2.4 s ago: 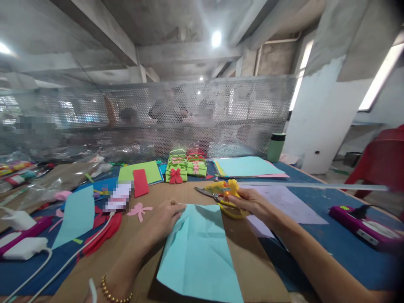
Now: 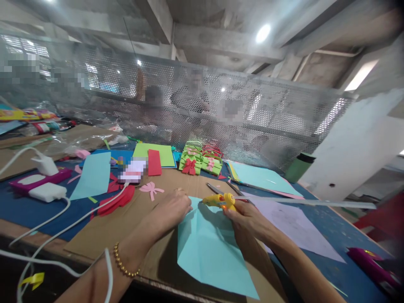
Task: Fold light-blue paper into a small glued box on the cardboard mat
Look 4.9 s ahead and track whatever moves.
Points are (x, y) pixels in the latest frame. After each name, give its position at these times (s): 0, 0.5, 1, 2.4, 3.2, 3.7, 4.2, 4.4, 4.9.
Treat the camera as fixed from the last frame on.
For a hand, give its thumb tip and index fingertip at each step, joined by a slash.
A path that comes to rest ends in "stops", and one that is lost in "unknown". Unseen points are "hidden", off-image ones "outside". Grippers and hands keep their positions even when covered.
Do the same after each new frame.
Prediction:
creased light-blue paper: (211, 246) (212, 246) (205, 241) (208, 244) (208, 244) (203, 248) (200, 250) (197, 249) (197, 245)
yellow hot glue gun: (225, 201) (243, 201) (293, 205) (294, 224) stops
right hand: (223, 209)/(227, 218) (241, 209)/(240, 221) (296, 216)/(291, 208) unknown

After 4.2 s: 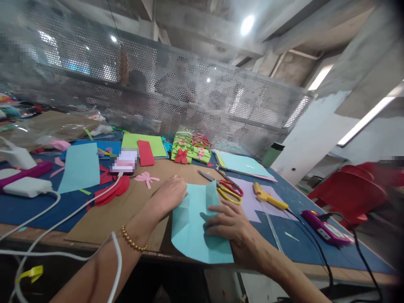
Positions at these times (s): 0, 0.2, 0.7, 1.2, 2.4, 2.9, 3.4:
creased light-blue paper: (198, 224) (196, 223) (195, 221) (191, 221) (191, 221) (189, 223) hidden
left hand: (186, 192)/(182, 196) (185, 192)/(181, 196) (187, 192)/(182, 196) (187, 192)/(183, 195) (187, 192)/(183, 194) (188, 187)/(196, 187) unknown
right hand: (217, 236)/(205, 240) (213, 229)/(203, 209) (205, 193)/(196, 186) (199, 194)/(194, 193) (198, 195)/(192, 196) (199, 198)/(191, 197) (220, 184)/(212, 183)

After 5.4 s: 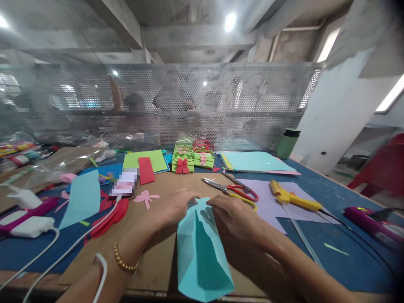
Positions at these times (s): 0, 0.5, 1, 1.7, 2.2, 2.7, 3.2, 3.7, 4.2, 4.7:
creased light-blue paper: (201, 249) (199, 248) (204, 251) (210, 235) (202, 234) (194, 228) (196, 221) (196, 220) (201, 222) (199, 218)
left hand: (197, 208)/(201, 206) (201, 206)/(203, 206) (182, 205)/(196, 204) (192, 199)/(194, 205) (205, 204)/(195, 206) (183, 211)/(188, 212) (188, 211)/(193, 212) (187, 209)/(198, 208) (190, 209)/(199, 209) (192, 210)/(198, 211)
right hand: (218, 208)/(208, 212) (199, 223)/(198, 208) (204, 219)/(196, 208) (207, 210)/(206, 212) (205, 210)/(207, 211) (205, 213)/(206, 211) (205, 214)/(202, 210) (201, 214)/(202, 209) stops

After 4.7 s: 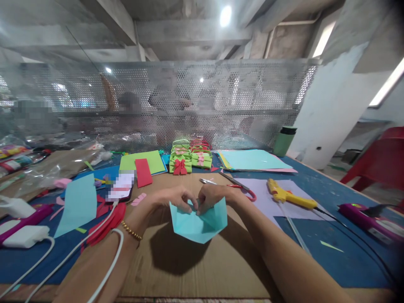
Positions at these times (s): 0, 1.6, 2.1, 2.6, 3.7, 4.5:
creased light-blue paper: (198, 221) (199, 221) (190, 218) (183, 221) (192, 221) (207, 221)
left hand: (191, 213)/(197, 213) (192, 212)/(198, 212) (192, 206)/(198, 214) (198, 212)/(195, 219) (188, 209)/(203, 218) (186, 205)/(196, 210)
right hand: (198, 218)/(203, 212) (218, 208)/(207, 215) unknown

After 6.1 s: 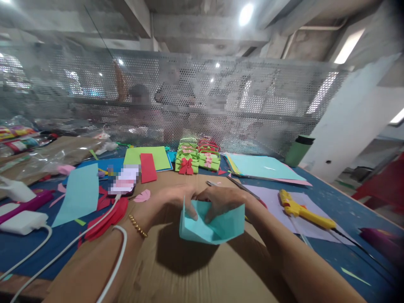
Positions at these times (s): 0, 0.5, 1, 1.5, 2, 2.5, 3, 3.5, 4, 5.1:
creased light-blue paper: hidden (211, 235) (210, 234) (210, 236) (214, 241) (212, 243) stops

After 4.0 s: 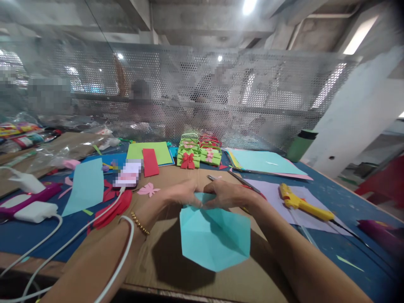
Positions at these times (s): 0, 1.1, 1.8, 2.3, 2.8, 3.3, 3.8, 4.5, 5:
creased light-blue paper: (214, 234) (213, 234) (216, 233) (219, 235) (217, 235) (219, 239) (209, 245) (210, 244) (217, 239)
left hand: (202, 208)/(202, 207) (195, 205)/(195, 199) (192, 205)/(194, 204) (193, 204)/(204, 204) (194, 204)/(206, 201) (196, 207)/(207, 202) (194, 207)/(204, 203) (203, 213)/(212, 171) (194, 206)/(209, 174)
right hand: (208, 206)/(212, 205) (209, 205)/(211, 203) (207, 202)/(206, 201) (205, 202)/(195, 199) (205, 203)/(204, 202) (205, 208)/(205, 205) (206, 212)/(199, 205) (212, 203)/(213, 201) (209, 204)/(212, 201)

